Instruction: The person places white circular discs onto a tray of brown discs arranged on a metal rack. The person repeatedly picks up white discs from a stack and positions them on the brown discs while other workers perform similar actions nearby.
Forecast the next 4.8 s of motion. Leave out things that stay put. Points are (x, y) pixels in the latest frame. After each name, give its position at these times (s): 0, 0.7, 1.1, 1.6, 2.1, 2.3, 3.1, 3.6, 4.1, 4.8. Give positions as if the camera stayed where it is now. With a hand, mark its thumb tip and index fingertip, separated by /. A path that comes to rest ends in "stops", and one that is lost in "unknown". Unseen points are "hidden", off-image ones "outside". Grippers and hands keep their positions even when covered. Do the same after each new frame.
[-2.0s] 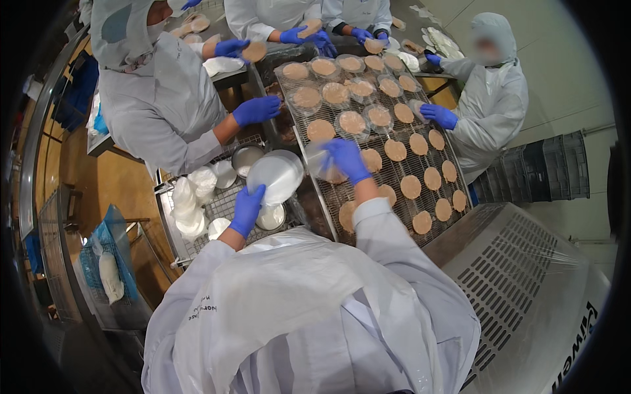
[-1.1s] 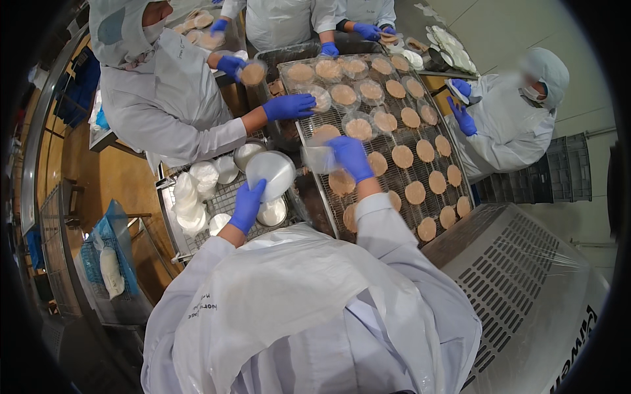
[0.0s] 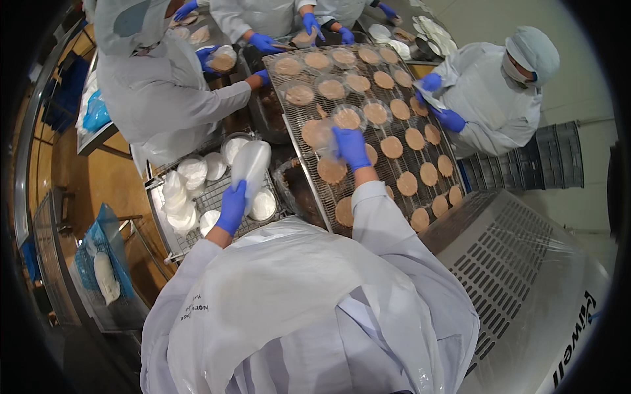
thin stack of translucent white discs: (251, 167) (262, 175) (257, 173) (257, 177) (252, 178) (240, 178) (206, 237) (244, 186) (217, 223) (268, 153)
translucent round sheet: (326, 140) (331, 110) (331, 110) (331, 110) (331, 110) (331, 110) (331, 110) (331, 110) (331, 110) hidden
translucent round sheet: hidden hidden (310, 154) (383, 143) (369, 34) stops
translucent round sheet: hidden hidden hidden hidden (374, 169) (390, 52) stops
left hand: (244, 183)/(246, 187) (253, 188)/(256, 191) (249, 184)/(248, 188) (247, 192)/(250, 192) (245, 194)/(247, 193) (235, 194)/(239, 196) (201, 246)/(198, 248) (237, 187)/(234, 186) (213, 231)/(208, 232) (258, 160)/(257, 164)
right hand: (335, 134)/(334, 135) (323, 146)/(324, 135) (325, 141)/(323, 139) (380, 147)/(378, 144) (397, 170)/(397, 170) (424, 170)/(427, 172) (344, 115)/(343, 110) (267, 157)/(258, 154) (283, 157)/(276, 153) (341, 132)/(342, 128)

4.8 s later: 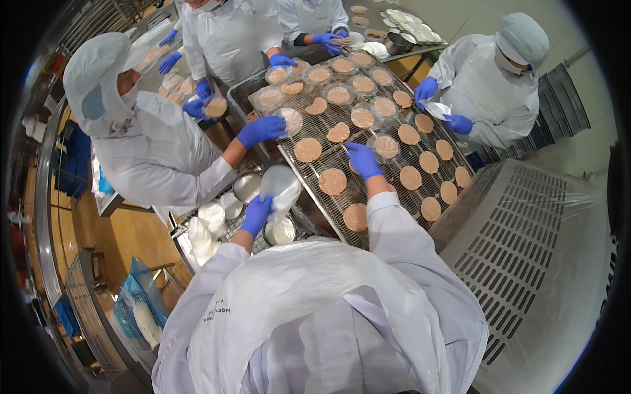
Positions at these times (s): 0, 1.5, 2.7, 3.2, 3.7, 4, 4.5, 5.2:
thin stack of translucent white discs: (280, 188) (262, 194) (277, 202) hidden hidden hidden hidden hidden
thick stack of white discs: (281, 230) (281, 230) (281, 230) (281, 230) (281, 230) (281, 230) (288, 229) (280, 207)
translucent round sheet: hidden hidden hidden (355, 151) (366, 159) (365, 145) stops
left hand: (272, 197)/(272, 200) (257, 202)/(258, 203) (274, 204)/(275, 196) (247, 215)/(251, 214) (251, 269)/(253, 270) (250, 275)/(251, 277) (283, 229)/(278, 220) (276, 205)/(278, 199)
right hand: (345, 152)/(346, 146) (359, 135)/(354, 134) (347, 157)/(347, 152) (364, 151)/(366, 147) (353, 141)/(354, 137) (360, 119)/(360, 115) (351, 101)/(350, 95) (289, 193)/(290, 169)

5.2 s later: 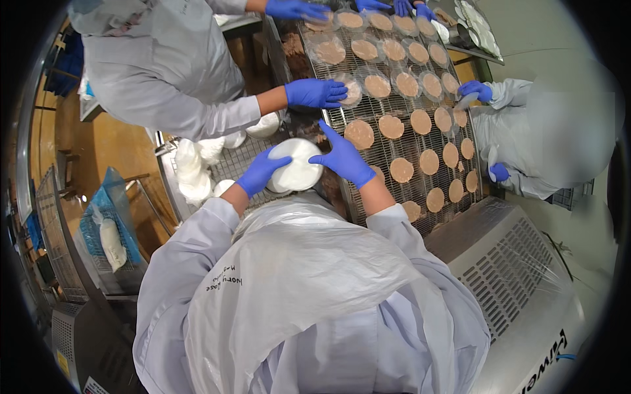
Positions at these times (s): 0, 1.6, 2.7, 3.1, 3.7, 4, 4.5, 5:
thick stack of white discs: (295, 164) (337, 141) (315, 147) (316, 147) (310, 158) stops
translucent round sheet: hidden hidden hidden (435, 140) (438, 125) stops
left hand: (291, 160)/(292, 152) (319, 135)/(314, 131) (300, 145)/(295, 140) (300, 145)/(293, 141) (295, 154)/(288, 149) (295, 155)/(289, 150) (297, 148)/(292, 143) (296, 153)/(292, 149)
right hand: (313, 154)/(321, 125) (368, 113)/(363, 106) (416, 102)/(417, 103) (413, 126)/(415, 122) (397, 120)/(397, 118) (446, 137)/(449, 132) (335, 132)/(333, 123) (437, 134)/(436, 133)

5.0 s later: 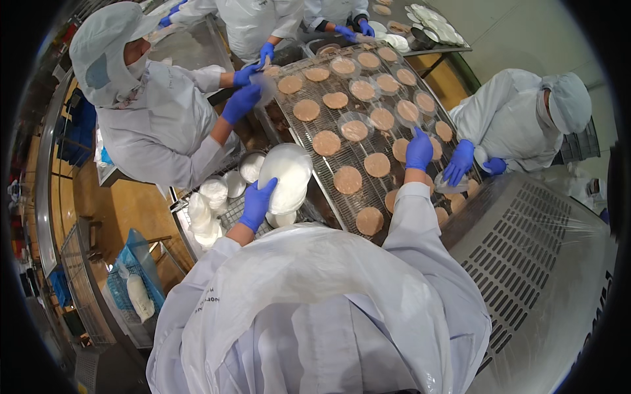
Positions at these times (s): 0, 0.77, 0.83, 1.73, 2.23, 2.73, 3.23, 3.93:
translucent round sheet: hidden (335, 146) (351, 139) hidden hidden hidden hidden hidden
right hand: (411, 132)/(410, 132) (336, 152)/(337, 149) (360, 151)/(360, 148) (300, 155)/(302, 148) (319, 150)/(317, 148) (410, 123)/(408, 120) (316, 151)/(316, 153) (423, 125)/(423, 121)

